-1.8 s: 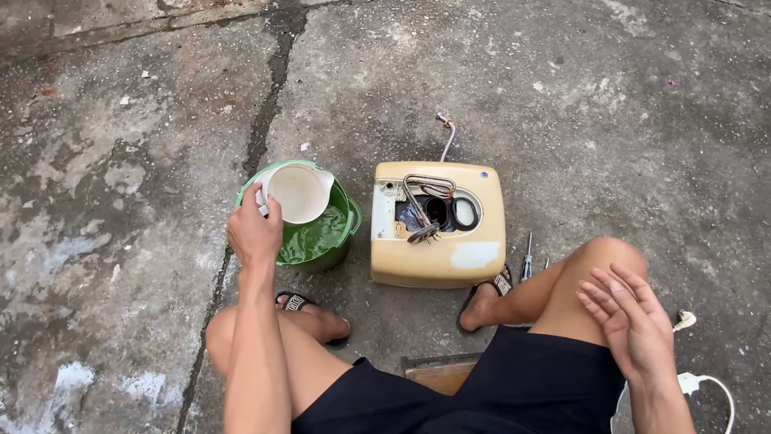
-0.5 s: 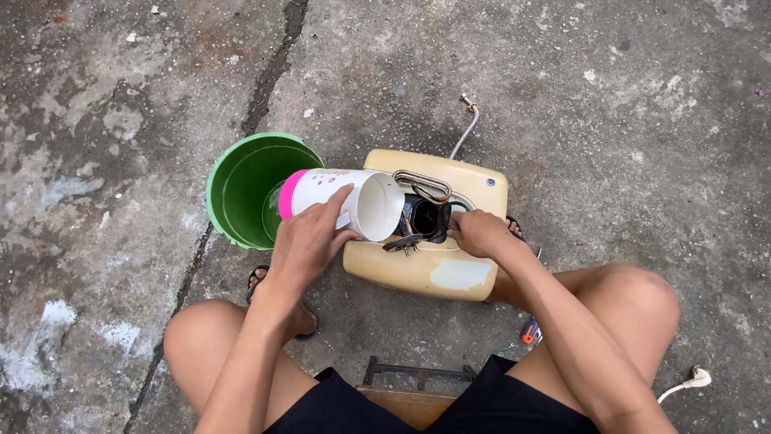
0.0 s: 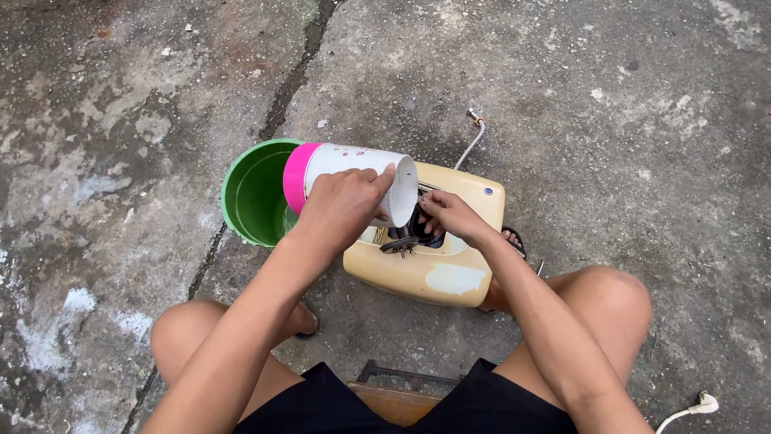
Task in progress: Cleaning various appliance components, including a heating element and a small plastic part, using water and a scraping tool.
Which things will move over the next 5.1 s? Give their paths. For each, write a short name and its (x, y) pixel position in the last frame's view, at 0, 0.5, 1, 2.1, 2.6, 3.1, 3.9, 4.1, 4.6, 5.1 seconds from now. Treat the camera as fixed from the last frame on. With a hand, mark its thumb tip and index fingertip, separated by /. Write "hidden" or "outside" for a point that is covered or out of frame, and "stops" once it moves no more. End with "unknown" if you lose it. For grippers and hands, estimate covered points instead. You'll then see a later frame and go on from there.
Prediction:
white pitcher with pink base: (349, 181) (354, 207) (364, 192) (270, 187) (296, 218) (297, 217) (291, 177) (297, 168) (367, 220) (358, 221)
black oval rubber gasket: (430, 223) (431, 198) (453, 171) (453, 153) (437, 126) (440, 135) (470, 119) (483, 121) (513, 132) (525, 137)
left hand: (379, 217)/(389, 171) (394, 227)/(398, 192) (412, 211)/(416, 207) (271, 210)/(269, 174) (312, 226)/(320, 204) (327, 222)/(315, 197) (276, 178)/(260, 163) (304, 175)/(297, 149) (395, 210)/(384, 199) (409, 216)/(399, 212)
right hand: (422, 204)/(417, 208) (436, 193)/(435, 203) (459, 174)/(453, 179) (455, 162)/(456, 176) (437, 141)/(443, 157) (440, 152)/(447, 167) (471, 131)/(471, 146) (483, 131)/(482, 145) (509, 142)/(508, 156) (523, 146)/(520, 159)

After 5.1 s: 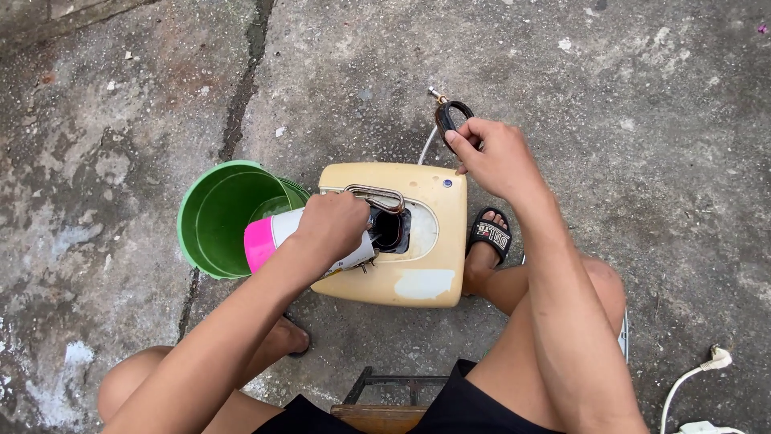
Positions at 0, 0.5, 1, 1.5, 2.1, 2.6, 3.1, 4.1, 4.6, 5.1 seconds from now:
white pitcher with pink base: (306, 241) (321, 206) (373, 205) (232, 197) (117, 226) (76, 270) (29, 276) (22, 322) (161, 341) (162, 350)
black oval rubber gasket: (455, 125) (443, 179) (475, 193) (468, 211) (454, 152) (309, 172) (232, 265) (238, 345) (393, 177) (404, 192)
looped metal heating element: (376, 207) (376, 207) (376, 207) (376, 207) (376, 207) (376, 207) (376, 207) (376, 207) (380, 210) (383, 190)
green plastic bucket: (239, 219) (239, 219) (239, 219) (239, 219) (239, 219) (239, 219) (255, 217) (230, 289) stops
beige water heater tank: (390, 235) (390, 235) (390, 235) (388, 237) (404, 210) (401, 204) stops
left hand: (359, 226)/(349, 223) (388, 194)/(388, 202) (341, 220)/(327, 211) (205, 244)/(200, 246) (108, 269)/(118, 274) (86, 312)/(102, 313) (55, 317)/(73, 316) (49, 364)/(65, 357) (169, 370)/(172, 376) (143, 377)/(133, 388)
right hand: (453, 137)/(455, 150) (448, 202)/(452, 201) (453, 223)/(478, 211) (422, 239)/(464, 226) (439, 187)/(464, 168) (298, 206)/(312, 199) (236, 282)/(239, 266) (260, 349)/(261, 341) (380, 186)/(406, 203) (393, 206)/(397, 204)

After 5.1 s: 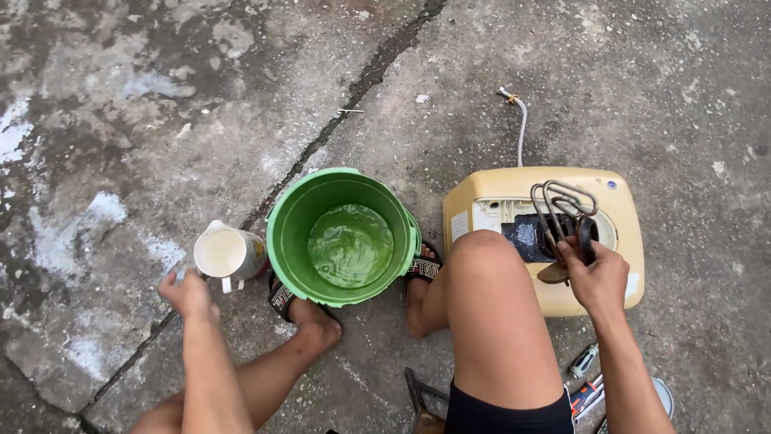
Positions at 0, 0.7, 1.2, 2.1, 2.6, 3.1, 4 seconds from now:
looped metal heating element: (559, 224) (341, 234) (367, 220) hidden hidden (332, 247) (372, 262)
left hand: (190, 269)/(172, 274) (176, 190)/(151, 161) (153, 117)/(155, 101) (167, 109)/(165, 93) (166, 108)/(169, 96) (167, 106)/(173, 103) (155, 116)/(162, 106)
right hand: (564, 245)/(566, 245) (367, 252)/(364, 250) (375, 252)/(363, 244) (390, 278)/(382, 269) (392, 288)/(388, 280) (395, 294)/(394, 289) (352, 238)/(356, 238)

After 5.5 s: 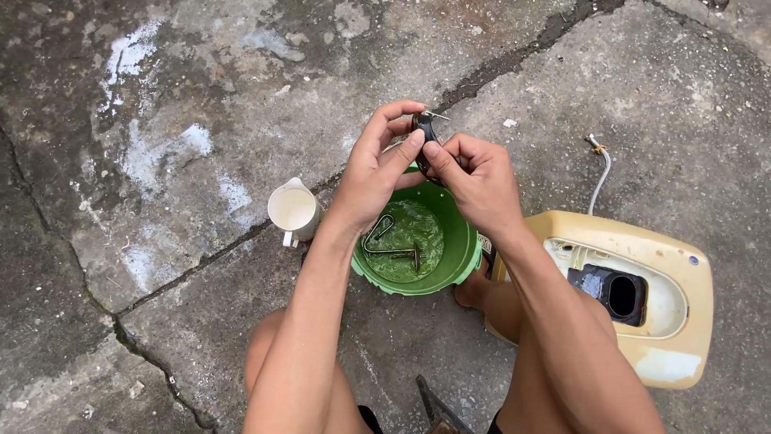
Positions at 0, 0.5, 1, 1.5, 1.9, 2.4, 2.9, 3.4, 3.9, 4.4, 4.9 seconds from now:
black oval rubber gasket: (425, 142) (415, 145) (406, 145) (406, 146) (410, 169) (426, 128) (411, 128) (381, 181) (360, 229) (335, 242) (375, 232)
thin metal scraping tool: hidden hidden hidden hidden hidden hidden hidden hidden hidden (605, 412) outside
left hand: (420, 133)/(420, 106) (405, 132)/(409, 107) (389, 124)/(397, 104) (396, 127)/(403, 109) (402, 168)/(406, 155) (432, 154)/(414, 161) (420, 157)/(420, 154) (384, 190)/(374, 202) (364, 236)/(354, 242) (341, 251)/(325, 261) (378, 242)/(371, 246)
right hand: (428, 144)/(429, 167) (414, 160)/(420, 176) (413, 175)/(400, 171) (408, 182)/(400, 185) (426, 179)/(413, 161) (443, 140)/(436, 123) (470, 147)/(457, 135) outside outside (598, 413)/(602, 413) outside

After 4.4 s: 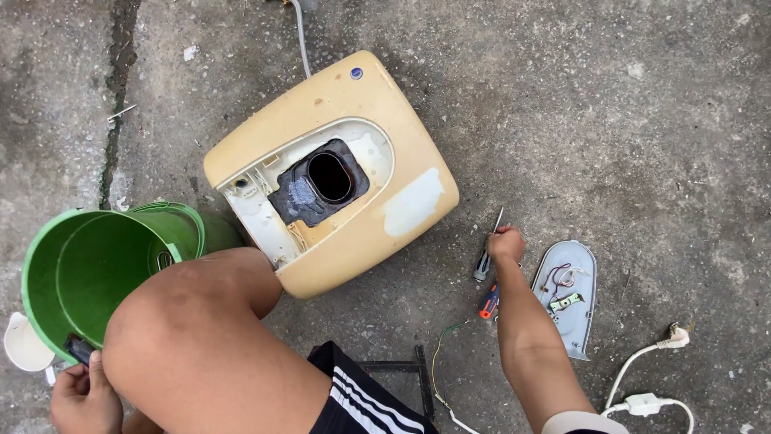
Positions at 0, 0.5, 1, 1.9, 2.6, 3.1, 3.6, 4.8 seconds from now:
black oval rubber gasket: (81, 351) (55, 336) outside outside outside outside outside outside
thin metal scraping tool: (498, 229) (532, 280) outside outside outside outside outside outside
left hand: (96, 351)/(93, 371) (70, 340)/(68, 349) outside outside outside outside outside outside
right hand: (493, 235)/(496, 231) (535, 278)/(530, 279) outside outside outside outside outside outside

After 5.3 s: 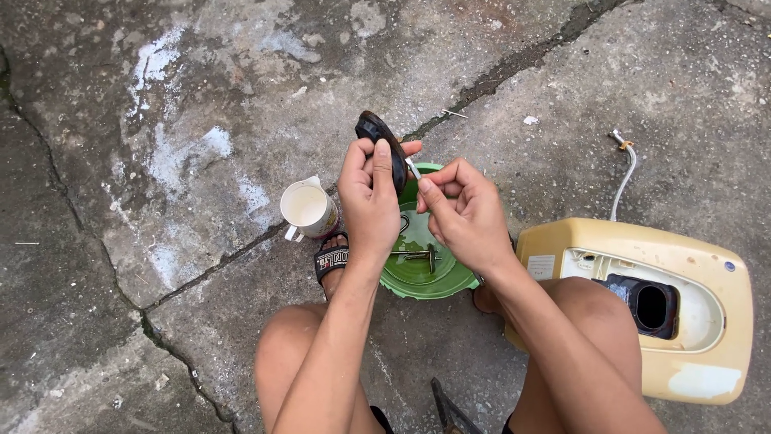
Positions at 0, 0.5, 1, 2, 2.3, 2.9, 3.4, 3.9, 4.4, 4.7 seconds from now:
black oval rubber gasket: (382, 147) (386, 148) (388, 151) (389, 158) (385, 156) (380, 155) (390, 161) (384, 160) (393, 163) (382, 158)
left hand: (381, 144)/(398, 151) (382, 145)/(400, 148) (385, 149)/(402, 155) (389, 155)/(406, 164) (384, 153)/(402, 161) (379, 150)/(398, 158) (390, 158)/(406, 167) (384, 158)/(400, 166) (391, 163)/(407, 174) (377, 154)/(399, 163)

